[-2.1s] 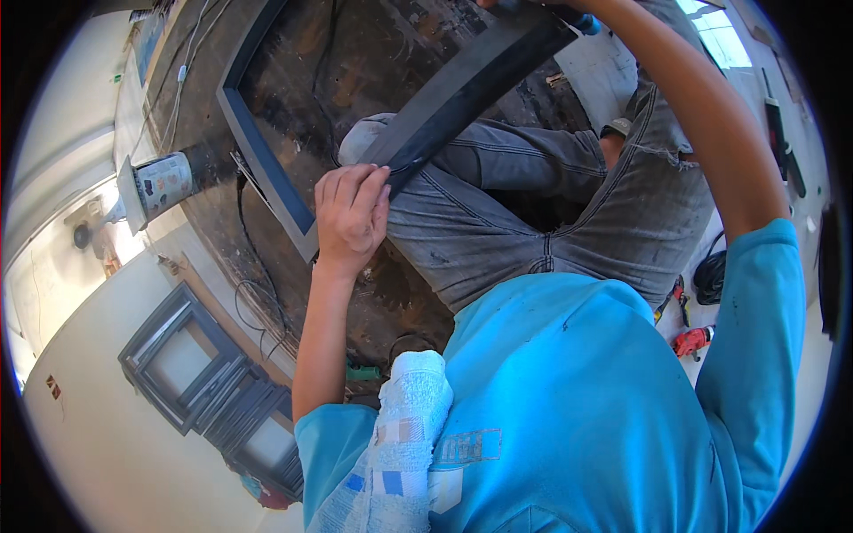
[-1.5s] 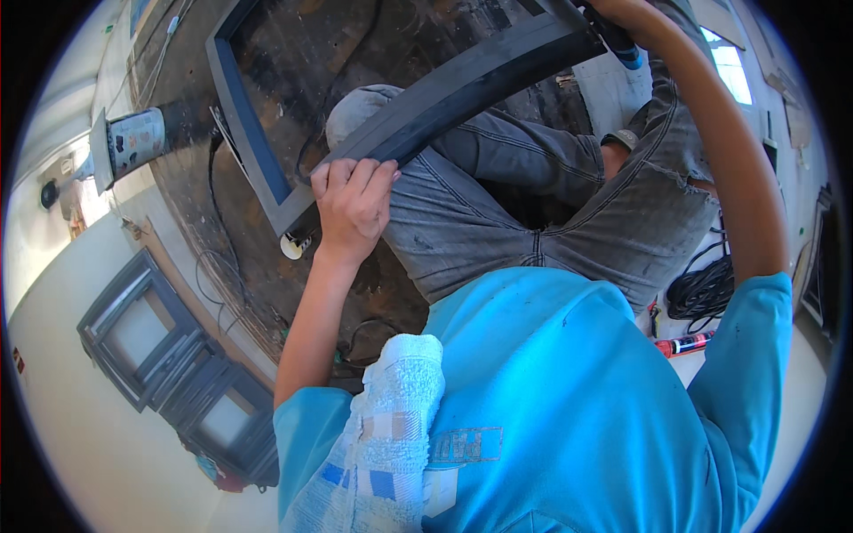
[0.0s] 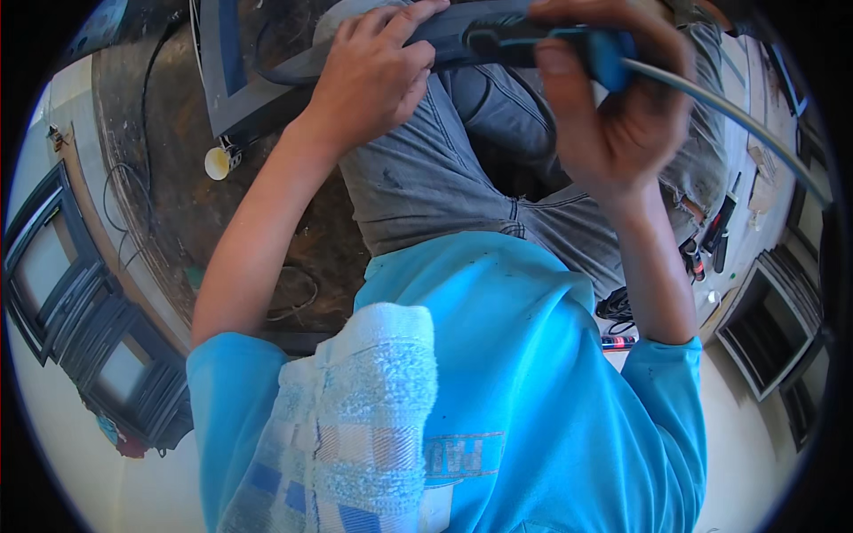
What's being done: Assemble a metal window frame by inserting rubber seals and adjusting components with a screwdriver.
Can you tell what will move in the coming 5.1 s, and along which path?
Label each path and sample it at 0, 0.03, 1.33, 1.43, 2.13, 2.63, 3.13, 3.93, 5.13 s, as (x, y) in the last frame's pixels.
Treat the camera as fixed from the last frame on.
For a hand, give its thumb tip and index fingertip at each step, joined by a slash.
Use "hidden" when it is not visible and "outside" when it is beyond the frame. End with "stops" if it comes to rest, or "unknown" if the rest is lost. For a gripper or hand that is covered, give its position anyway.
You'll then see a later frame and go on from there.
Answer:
dark gray metal window frame: (446, 37) (449, 36) (439, 39) (436, 38) (431, 39) (435, 38) (407, 46) (417, 39) (415, 31)
blue and black screwdriver: (593, 56) (605, 53) (517, 66) (483, 53) (554, 40) (482, 72) (558, 54) (453, 64) (451, 38)
left hand: (423, 76)/(418, 66) (421, 77)/(416, 67) (397, 76)/(392, 72) (398, 68)/(393, 68) (399, 73)/(393, 69) (404, 73)/(397, 69) (368, 87)/(366, 84) (380, 81)/(383, 73) (384, 72)/(392, 56)
right hand: (543, 50)/(569, 5) (562, 47)/outside (460, 52)/(470, 28) (453, 66)/(457, 39) (480, 38)/(498, 4) (444, 90)/(449, 58) (474, 47)/outside (427, 81)/(431, 52) (420, 49)/(421, 22)

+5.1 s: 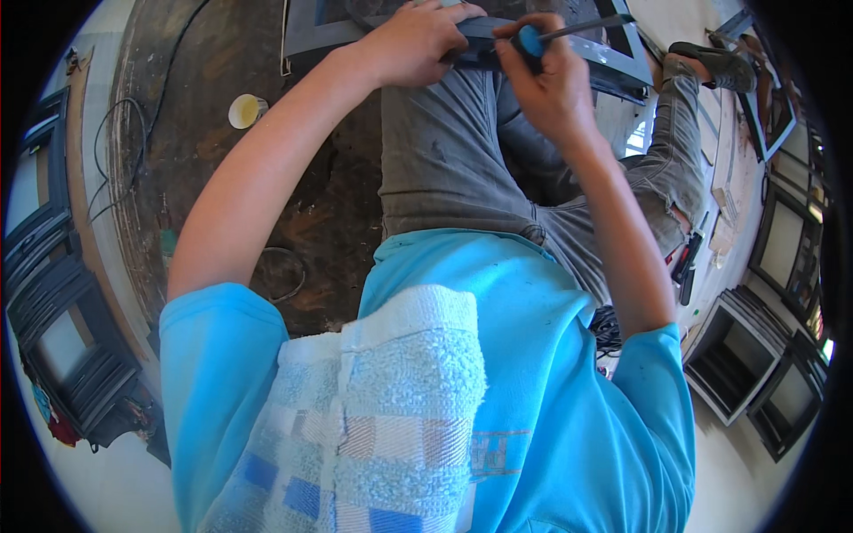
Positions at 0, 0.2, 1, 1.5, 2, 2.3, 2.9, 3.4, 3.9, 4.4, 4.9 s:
dark gray metal window frame: (480, 37) (481, 38) (467, 39) (463, 39) (459, 42) (459, 43) (453, 46) (450, 41) (450, 41) (452, 47) (457, 45)
blue and black screwdriver: (529, 43) (531, 44) (523, 45) (488, 52) (495, 41) (501, 36) (537, 37) (500, 19) (485, 38) (511, 26) (555, 23)
left hand: (444, 63)/(452, 53) (446, 64)/(452, 54) (426, 69)/(430, 59) (431, 70)/(435, 57) (419, 71)/(423, 59) (421, 65)/(420, 58) (410, 69)/(416, 60) (416, 71)/(416, 60) (410, 71)/(414, 60) stops
right hand: (503, 43)/(510, 24) (498, 40)/(509, 25) (490, 46)/(501, 26) (457, 61)/(476, 41) (466, 49)/(478, 29) (471, 42)/(479, 21) (480, 36)/(494, 15) (456, 28)/(468, 5) (458, 53)/(465, 33) (473, 24)/(483, 6) (531, 18)/(546, 7)

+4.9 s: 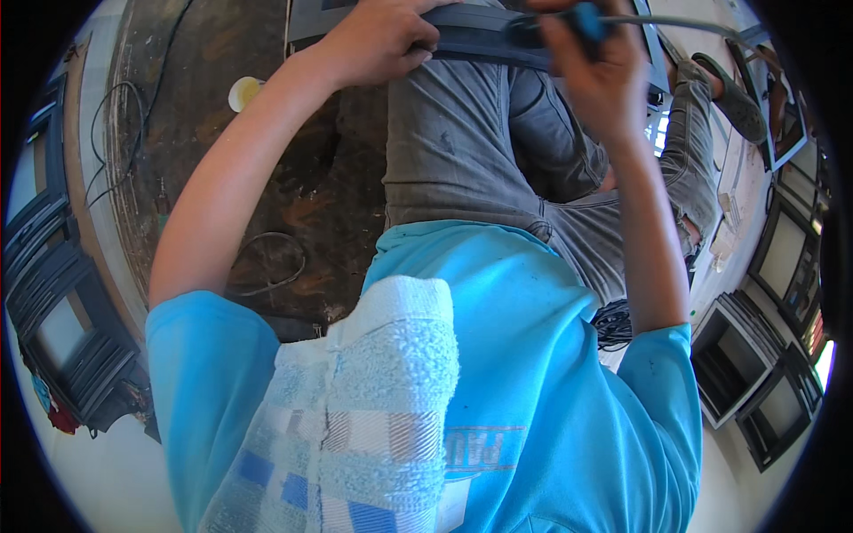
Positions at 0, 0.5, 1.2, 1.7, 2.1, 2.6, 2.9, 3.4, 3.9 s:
dark gray metal window frame: (473, 32) (512, 41) (519, 45) (517, 48) (510, 43) stops
blue and black screwdriver: (584, 23) (698, 138) (682, 151) (641, 152) (633, 160) (627, 151) (618, 142) (624, 239) (638, 191)
left hand: (421, 58)/(425, 48) (519, 87)/(525, 71) (536, 74)/(541, 67) (359, 67)/(385, 42) (279, 43)/(281, 18) (251, 104)/(242, 46) (319, 22)/outside outside outside
right hand: (558, 15)/(574, 6) (703, 132)/(700, 124) (689, 148)/(688, 139) (663, 137)/(653, 127) (653, 139)/(635, 125) (647, 132)/(633, 122) (626, 124)/(620, 118) (626, 233)/(622, 220) (642, 175)/(638, 166)

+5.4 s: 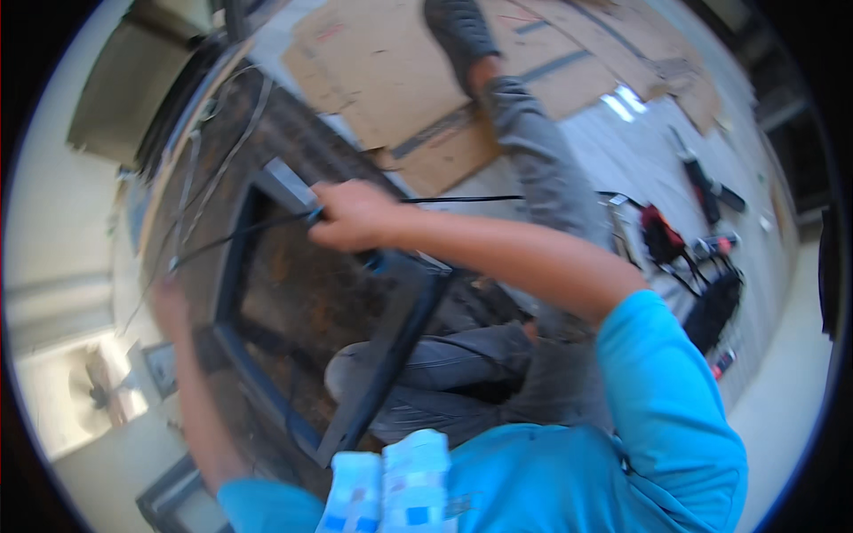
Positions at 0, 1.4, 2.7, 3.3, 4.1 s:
dark gray metal window frame: (393, 340) (392, 373) (385, 370) stops
blue and black screwdriver: (320, 213) (432, 285) (386, 414) (374, 409) (389, 405)
black power cable: (280, 221) (320, 433) stops
left hand: (169, 279)/(166, 282) (326, 419)/(307, 416) (389, 408)/(387, 405) stops
right hand: (318, 230)/(317, 207) (443, 301)/(419, 275) (383, 425)/(362, 417) (368, 419)/(357, 408) (392, 417)/(380, 408)

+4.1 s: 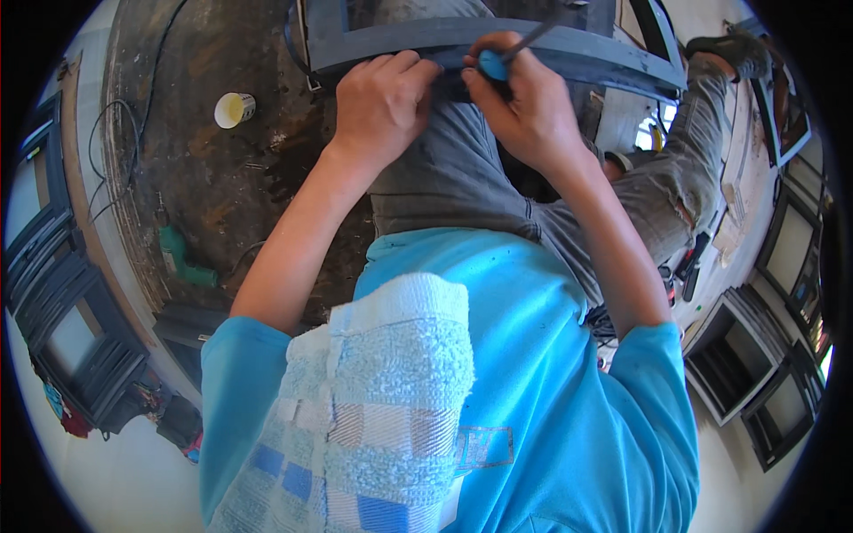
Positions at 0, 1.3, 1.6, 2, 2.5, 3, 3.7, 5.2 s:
dark gray metal window frame: (460, 48) (456, 44) (452, 46) (452, 39) (450, 49) (459, 42) (447, 42) (431, 45)
blue and black screwdriver: (494, 64) (530, 54) (566, 42) (491, 55) (550, 37) (542, 35) (495, 39) (489, 52)
left hand: (424, 80)/(434, 69) (407, 82)/(421, 72) (407, 87)/(422, 75) (403, 86)/(421, 74) (406, 88)/(424, 74) (405, 85)/(421, 73) (392, 83)/(408, 73) (382, 87)/(395, 75)
right hand: (467, 81)/(474, 56) (490, 58)/(505, 34) (505, 42)/(515, 14) (460, 56)/(462, 32) (487, 39)/(497, 15) (519, 32)/(525, 12) (457, 45)/(463, 20) (436, 44)/(449, 8)

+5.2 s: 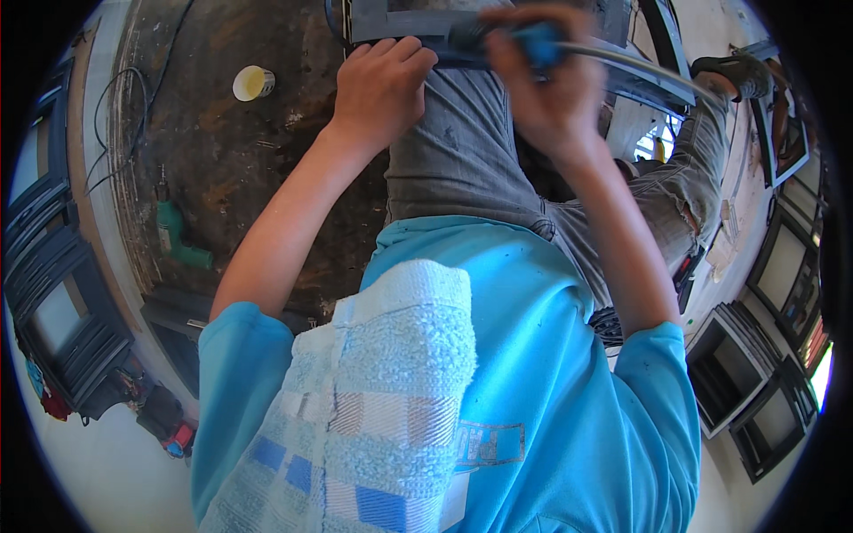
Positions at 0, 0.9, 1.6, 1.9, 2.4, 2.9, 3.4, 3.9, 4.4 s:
dark gray metal window frame: (467, 40) (479, 36) (475, 39) (470, 36) (473, 40) (453, 35) (462, 47) (462, 38) (496, 44)
blue and black screwdriver: (537, 45) (532, 48) (503, 60) (493, 52) (566, 19) (483, 50) (524, 19) (498, 42) (607, 69)
left hand: (414, 74)/(429, 64) (414, 70)/(429, 62) (415, 66)/(425, 62) (416, 67)/(425, 56) (397, 73)/(416, 62) (401, 73)/(418, 61) (403, 71)/(415, 61) (405, 74)/(419, 63) (411, 72)/(422, 62)
right hand: (489, 31)/(506, 1) (496, 48)/(508, 20) (484, 62)/(492, 42) (477, 54)/(492, 29) (504, 1)/outside (455, 59)/(462, 38) (475, 24)/(489, 3) (479, 51)/(491, 30) (581, 65)/(588, 47)

